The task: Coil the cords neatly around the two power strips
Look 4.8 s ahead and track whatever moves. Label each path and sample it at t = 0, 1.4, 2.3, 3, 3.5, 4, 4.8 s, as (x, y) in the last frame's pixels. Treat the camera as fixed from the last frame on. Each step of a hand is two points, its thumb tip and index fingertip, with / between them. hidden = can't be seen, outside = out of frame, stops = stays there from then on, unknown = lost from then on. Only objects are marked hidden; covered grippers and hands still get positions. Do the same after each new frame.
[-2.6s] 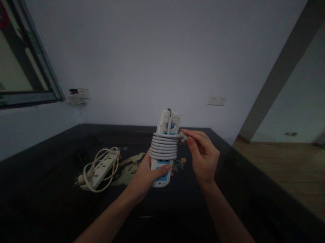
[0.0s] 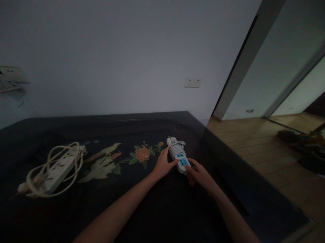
white power strip with cream cord: (60, 170) (60, 170) (60, 170) (60, 170) (60, 168) (63, 171) (135, 184)
left hand: (178, 160)/(171, 145) (177, 159)/(172, 146) (173, 157)/(170, 146) (52, 153)/(43, 140) (56, 163)/(60, 160) (60, 166)/(63, 162) (132, 190)/(128, 165)
right hand: (184, 166)/(184, 160) (181, 168)/(182, 157) (184, 166)/(188, 154) (182, 173)/(185, 161) (179, 177)/(178, 166) (98, 198)/(93, 187) (137, 190)/(143, 168)

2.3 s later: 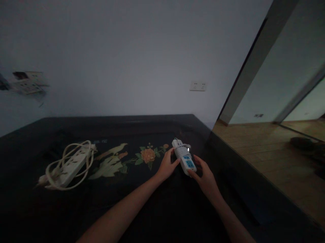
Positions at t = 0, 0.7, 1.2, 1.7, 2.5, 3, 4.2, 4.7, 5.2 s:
white power strip with cream cord: (72, 166) (72, 166) (73, 165) (74, 168) (140, 184) (141, 192) (140, 192) stops
left hand: (179, 159)/(176, 148) (69, 149)/(62, 138) (71, 159)/(74, 156) (74, 162)/(76, 159) (139, 188)/(136, 165) (133, 196)/(135, 175) (123, 216)/(126, 204) (129, 199)/(128, 175) (128, 201)/(133, 173)
right hand: (190, 168)/(194, 157) (188, 175)/(191, 164) (185, 179)/(184, 168) (108, 194)/(103, 183) (145, 188)/(150, 169) (150, 197)/(153, 178) (146, 208)/(139, 205) (143, 212)/(140, 204) (141, 206)/(132, 190)

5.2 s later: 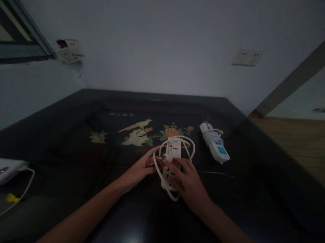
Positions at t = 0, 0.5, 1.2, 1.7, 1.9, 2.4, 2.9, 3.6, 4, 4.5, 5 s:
left hand: (161, 170)/(162, 147) (153, 163)/(162, 149) (165, 142)/(167, 143) (167, 148)/(168, 141) (167, 149)/(166, 141) (167, 128)/(165, 121) (176, 128)/(179, 109) (159, 158)/(172, 168) (153, 168)/(160, 172) (121, 152)/(131, 147) unknown
right hand: (170, 177)/(164, 162) (169, 165)/(164, 156) (169, 159)/(165, 153) (175, 156)/(167, 149) (185, 164)/(176, 160) (202, 154)/(203, 150) (201, 156)/(198, 151) (198, 159)/(195, 154) (198, 161)/(193, 157) (190, 161)/(185, 159) (184, 162)/(181, 157)

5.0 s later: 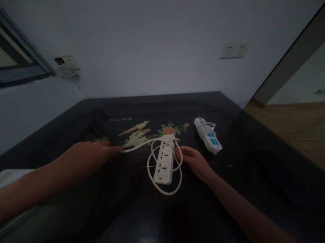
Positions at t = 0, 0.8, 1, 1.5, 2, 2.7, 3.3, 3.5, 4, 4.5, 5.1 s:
white power strip with cream cord: (165, 159) (169, 158) (170, 158) (170, 161) (170, 162) (171, 163) (167, 161) (166, 161) (158, 165) (164, 163) (168, 162)
right hand: (177, 155)/(175, 151) (182, 158)/(177, 143) (186, 158)/(178, 146) (183, 155)/(179, 148) (197, 161)/(188, 156) (198, 162)/(190, 158) (229, 176)/(229, 181) (267, 164)/(253, 165) (173, 112)/(170, 107) (150, 108)/(148, 109) (138, 122)/(138, 122)

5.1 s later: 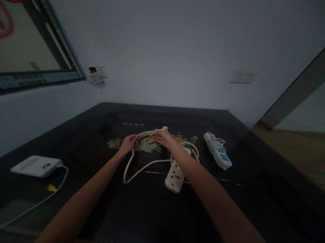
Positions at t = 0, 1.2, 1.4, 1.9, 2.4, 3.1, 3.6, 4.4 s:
white power strip with cream cord: (177, 171) (181, 166) (181, 165) (174, 164) (178, 163) (196, 150) (203, 163) (197, 196)
left hand: (140, 137)/(140, 136) (166, 160)/(167, 159) (168, 158)/(166, 160) (166, 142)/(167, 145) (151, 120)/(150, 126) (158, 168)/(165, 174) (169, 164)/(175, 161) (166, 148)/(164, 145)
right hand: (155, 128)/(154, 129) (167, 183)/(170, 175) (177, 181)/(170, 175) (175, 189)/(165, 182) (178, 185)/(168, 180) (196, 160)/(190, 156) (216, 181)/(207, 181) (197, 227)/(186, 219)

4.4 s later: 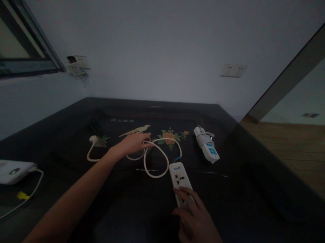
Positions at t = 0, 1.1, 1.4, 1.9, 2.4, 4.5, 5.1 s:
white power strip with cream cord: (184, 191) (180, 191) (181, 190) (181, 188) (181, 192) (180, 180) (180, 184)
left hand: (153, 145)/(152, 142) (141, 124)/(141, 125) (123, 116)/(127, 116) (92, 89)/(84, 84) outside/(57, 8) unknown
right hand: (183, 222)/(172, 215) (162, 139)/(165, 144) (176, 120)/(178, 124) (178, 113)/(178, 118) (172, 117)/(170, 117) (176, 114)/(176, 114) (174, 118)/(175, 117)

